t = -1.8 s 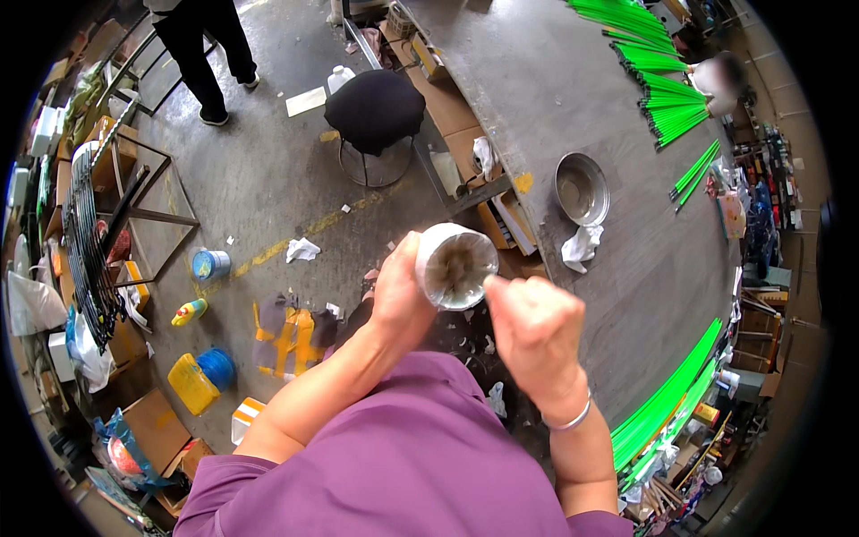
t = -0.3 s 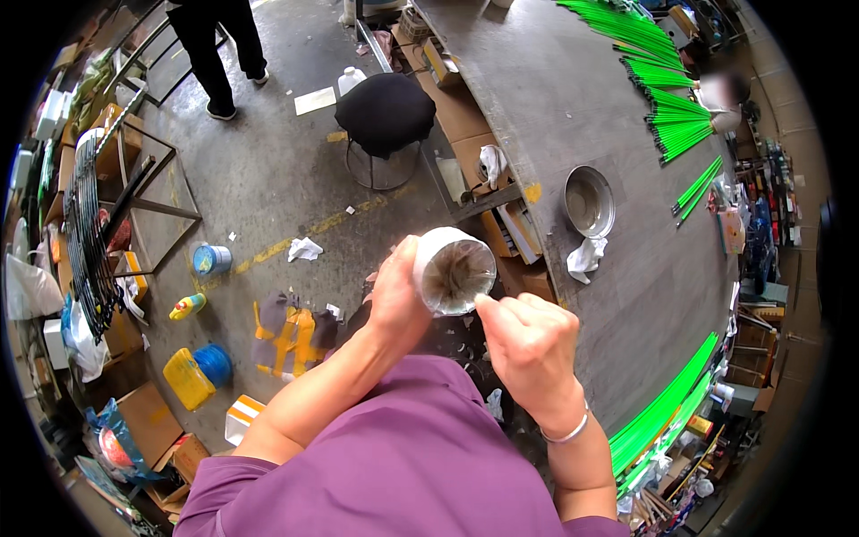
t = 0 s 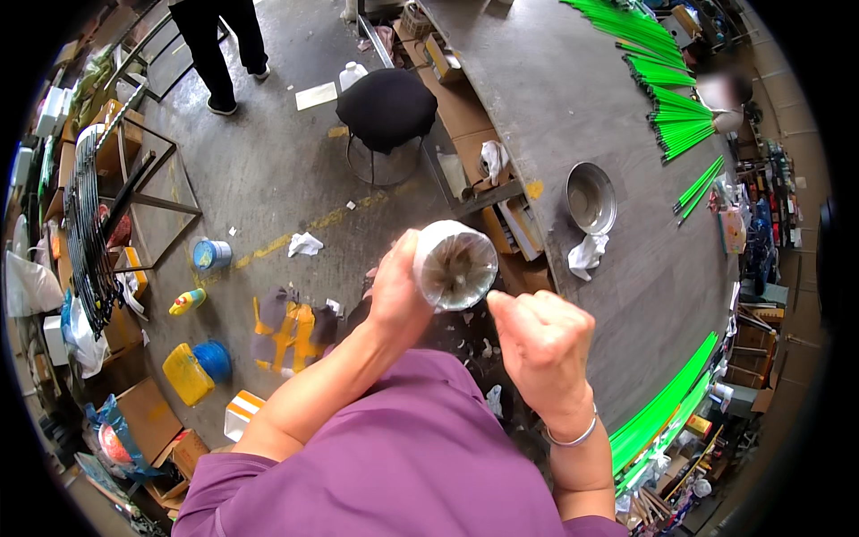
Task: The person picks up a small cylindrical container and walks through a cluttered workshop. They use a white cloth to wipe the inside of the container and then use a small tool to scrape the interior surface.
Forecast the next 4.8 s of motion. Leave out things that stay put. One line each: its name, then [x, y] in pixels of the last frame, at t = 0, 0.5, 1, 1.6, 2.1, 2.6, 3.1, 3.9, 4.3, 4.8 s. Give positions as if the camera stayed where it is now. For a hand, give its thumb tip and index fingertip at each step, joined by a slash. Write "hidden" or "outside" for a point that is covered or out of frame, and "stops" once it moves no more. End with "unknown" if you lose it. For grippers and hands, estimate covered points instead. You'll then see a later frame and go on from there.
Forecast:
right hand: [499, 314]/[497, 305] [504, 309]/[509, 316] [509, 314]/[518, 322] [515, 301]/[522, 307] [514, 307]/[508, 297] [504, 306]/[500, 297] [502, 305]/[500, 302] [509, 306]/[508, 311] [509, 300]/[509, 301] [505, 308]/[504, 312]

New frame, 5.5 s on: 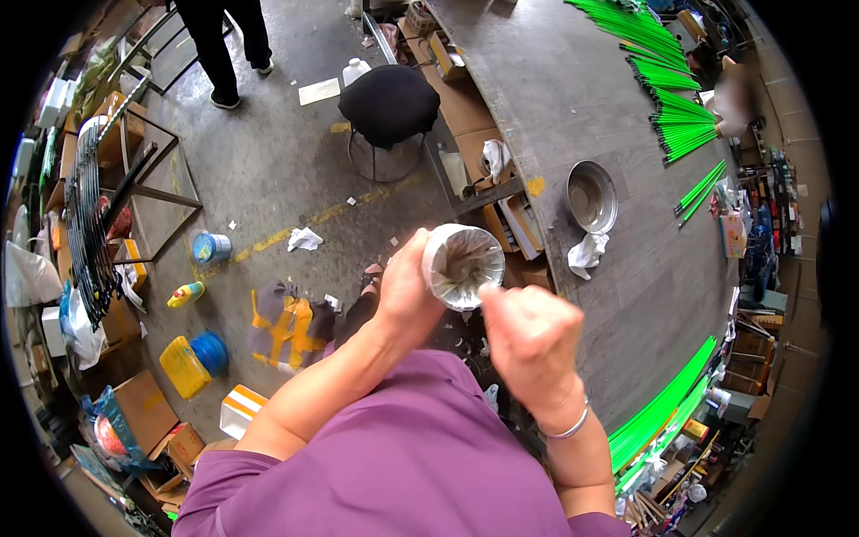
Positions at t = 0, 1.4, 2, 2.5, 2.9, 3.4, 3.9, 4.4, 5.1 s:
left hand: [420, 229]/[463, 232] [411, 231]/[439, 242] [405, 232]/[437, 237] [406, 229]/[438, 238] [409, 225]/[443, 232] [414, 223]/[445, 230] [412, 223]/[453, 227] [412, 229]/[457, 234] [412, 228]/[442, 235]
right hand: [503, 301]/[505, 298] [510, 316]/[507, 309] [496, 314]/[495, 309] [492, 309]/[489, 313] [508, 290]/[507, 292] [498, 296]/[496, 295] [489, 310]/[487, 304] [504, 306]/[504, 308] [491, 312]/[494, 317]

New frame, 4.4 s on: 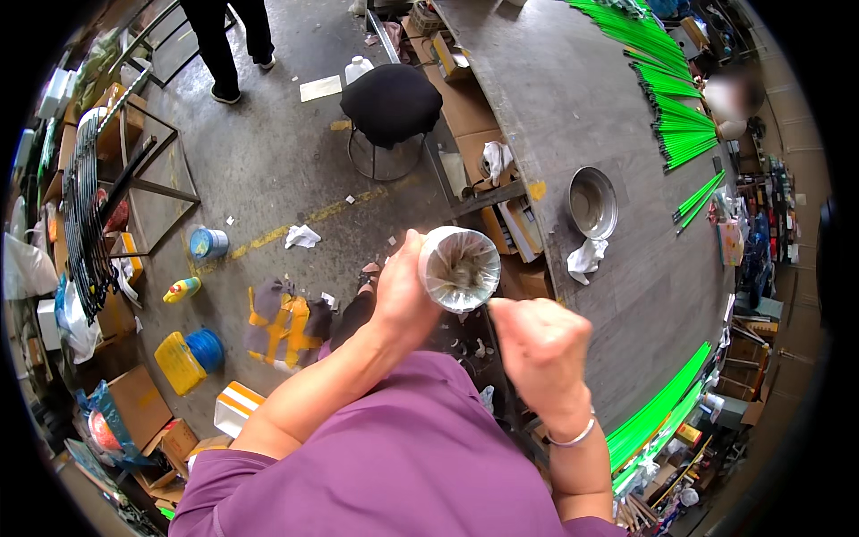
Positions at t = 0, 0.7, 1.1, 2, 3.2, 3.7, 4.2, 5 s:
left hand: [414, 231]/[459, 236] [414, 229]/[444, 236] [410, 231]/[437, 240] [408, 230]/[443, 232] [409, 235]/[445, 239] [412, 236]/[447, 239] [409, 234]/[440, 239] [409, 233]/[439, 241]

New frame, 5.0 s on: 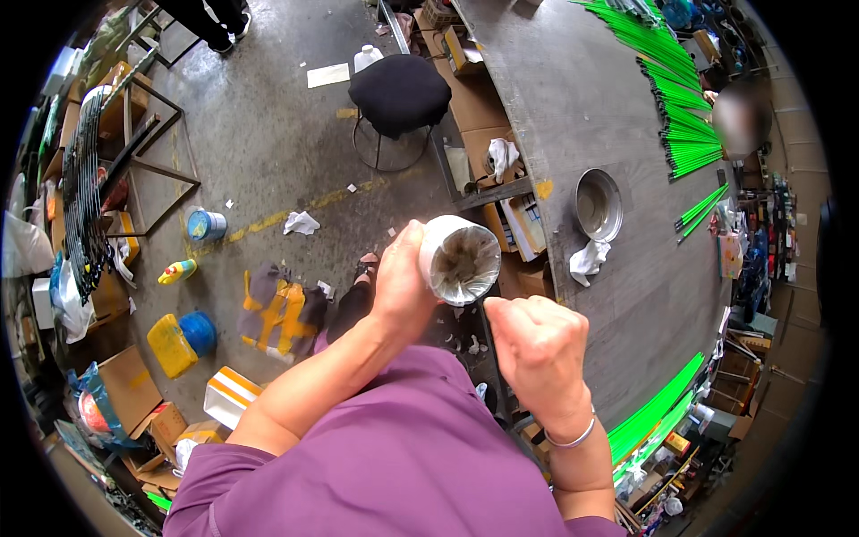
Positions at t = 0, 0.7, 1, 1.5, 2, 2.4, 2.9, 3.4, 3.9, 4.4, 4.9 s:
thin stick tool: [472, 293] [480, 275] [481, 268] [472, 267] [467, 264] [472, 278] [479, 277] [484, 265] [485, 265] [488, 266] [486, 258]
right hand: [506, 310]/[503, 309] [515, 289]/[518, 301] [523, 290]/[520, 285] [505, 289]/[508, 286] [506, 293]/[507, 295] [507, 297]/[508, 298] [507, 301]/[507, 301] [514, 287]/[518, 293] [513, 292]/[509, 277] [514, 297]/[512, 277] [515, 283]/[513, 269]

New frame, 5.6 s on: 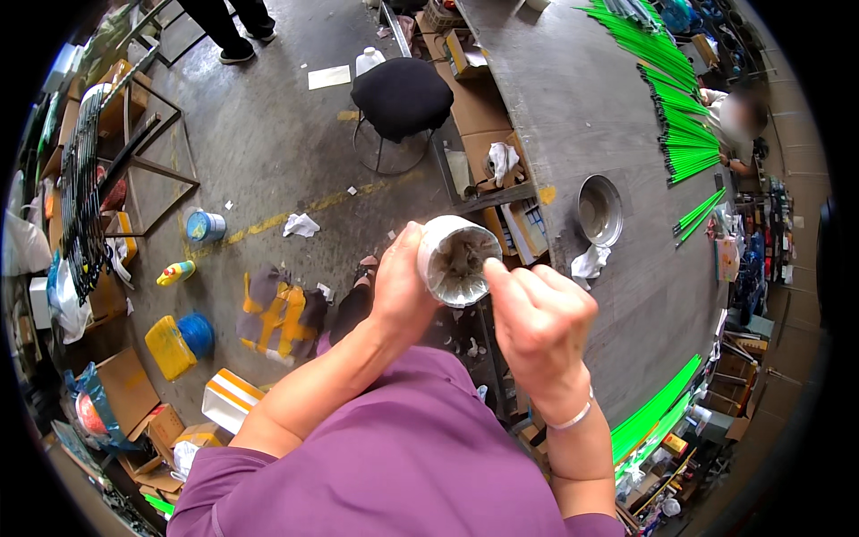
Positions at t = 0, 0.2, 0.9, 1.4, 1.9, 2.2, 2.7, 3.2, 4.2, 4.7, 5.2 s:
white cylindrical container: [459, 260] [456, 258] [450, 258] [451, 252] [453, 245] [447, 242] [446, 242] [445, 239] [432, 198] [450, 209] [469, 225]
thin stick tool: [478, 262] [474, 273] [470, 276] [474, 269] [479, 267] [485, 253] [467, 255] [469, 251] [456, 202] [464, 219] [494, 253]
left hand: [411, 224]/[447, 226] [408, 221]/[447, 225] [400, 221]/[438, 224] [404, 213]/[435, 216] [405, 207]/[437, 212] [398, 206]/[433, 211] [398, 209]/[430, 211] [399, 203]/[433, 203] [389, 161]/[423, 168] [405, 172]/[437, 180] [422, 185]/[455, 192]
right hand: [504, 303]/[500, 273] [507, 307]/[503, 286] [501, 307]/[499, 293] [502, 285]/[497, 274] [511, 293]/[515, 295] [505, 280]/[507, 281] [487, 277]/[490, 268] [493, 268]/[498, 262] [482, 234]/[483, 227] [497, 249]/[498, 249] [522, 276]/[520, 272]

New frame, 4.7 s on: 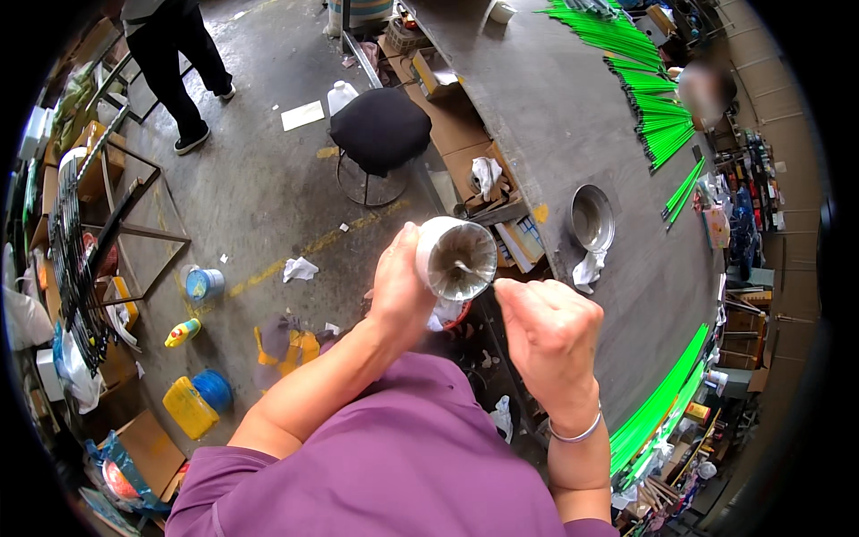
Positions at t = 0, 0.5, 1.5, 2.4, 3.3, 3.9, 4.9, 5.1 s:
white cylindrical container: [456, 258] [476, 268] [475, 261] [477, 263] [474, 273] stops
thin stick tool: [476, 274] [505, 295] [507, 270] [508, 260] [504, 282] [491, 285] [495, 297] [491, 301]
left hand: [408, 229]/[439, 232] [426, 238]/[458, 239] [423, 233]/[467, 230] [422, 236]/[465, 231] [425, 248]/[458, 246] [424, 248]/[463, 246] [427, 248]/[467, 251] [432, 248]/[470, 253]
right hand: [510, 296]/[512, 297] [534, 310]/[532, 308] [535, 291]/[529, 283] [537, 278]/[533, 271] [530, 299]/[526, 291] [519, 303]/[516, 298] [515, 307]/[520, 303] [511, 305]/[521, 312]

